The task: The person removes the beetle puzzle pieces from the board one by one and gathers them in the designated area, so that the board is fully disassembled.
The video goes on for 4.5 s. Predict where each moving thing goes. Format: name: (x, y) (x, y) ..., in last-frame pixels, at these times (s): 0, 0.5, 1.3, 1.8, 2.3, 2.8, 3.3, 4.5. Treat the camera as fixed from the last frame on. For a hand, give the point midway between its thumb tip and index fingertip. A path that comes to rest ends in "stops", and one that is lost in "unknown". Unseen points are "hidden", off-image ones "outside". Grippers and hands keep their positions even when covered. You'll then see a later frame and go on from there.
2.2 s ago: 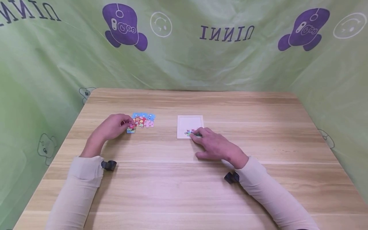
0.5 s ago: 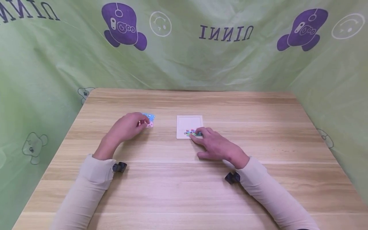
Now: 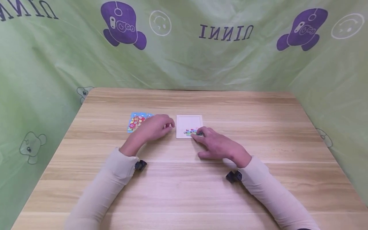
green and purple puzzle piece: (189, 132) (189, 132) (191, 132) (191, 132) (190, 131) (182, 130) (169, 129) (151, 128)
left hand: (172, 128) (189, 133) (188, 133) (188, 132) (187, 128) (179, 125) (167, 125) (146, 125)

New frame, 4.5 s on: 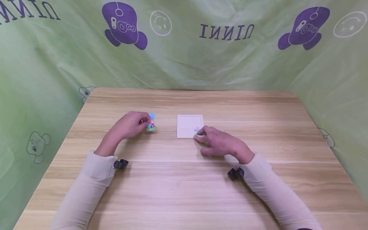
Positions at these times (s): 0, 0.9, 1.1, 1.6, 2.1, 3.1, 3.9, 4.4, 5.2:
green and purple puzzle piece: (151, 128) (140, 129) (141, 129) (141, 129) (141, 129) hidden (140, 129) stops
left hand: (147, 124) (137, 125) (137, 126) (138, 126) (140, 126) (157, 130) (187, 131) (194, 131) (197, 132)
right hand: (199, 144) (198, 144) (198, 144) (198, 143) (198, 143) (199, 139) (203, 129) unknown

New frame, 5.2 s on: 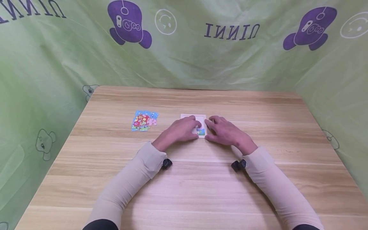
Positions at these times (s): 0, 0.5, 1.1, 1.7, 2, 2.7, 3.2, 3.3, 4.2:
blue and green corner puzzle piece: (201, 132) (201, 132) (201, 132) (199, 130) (188, 129) (163, 127) (153, 128) stops
left hand: (200, 132) (199, 132) (200, 131) (199, 126) (188, 124) (161, 123) (151, 124) stops

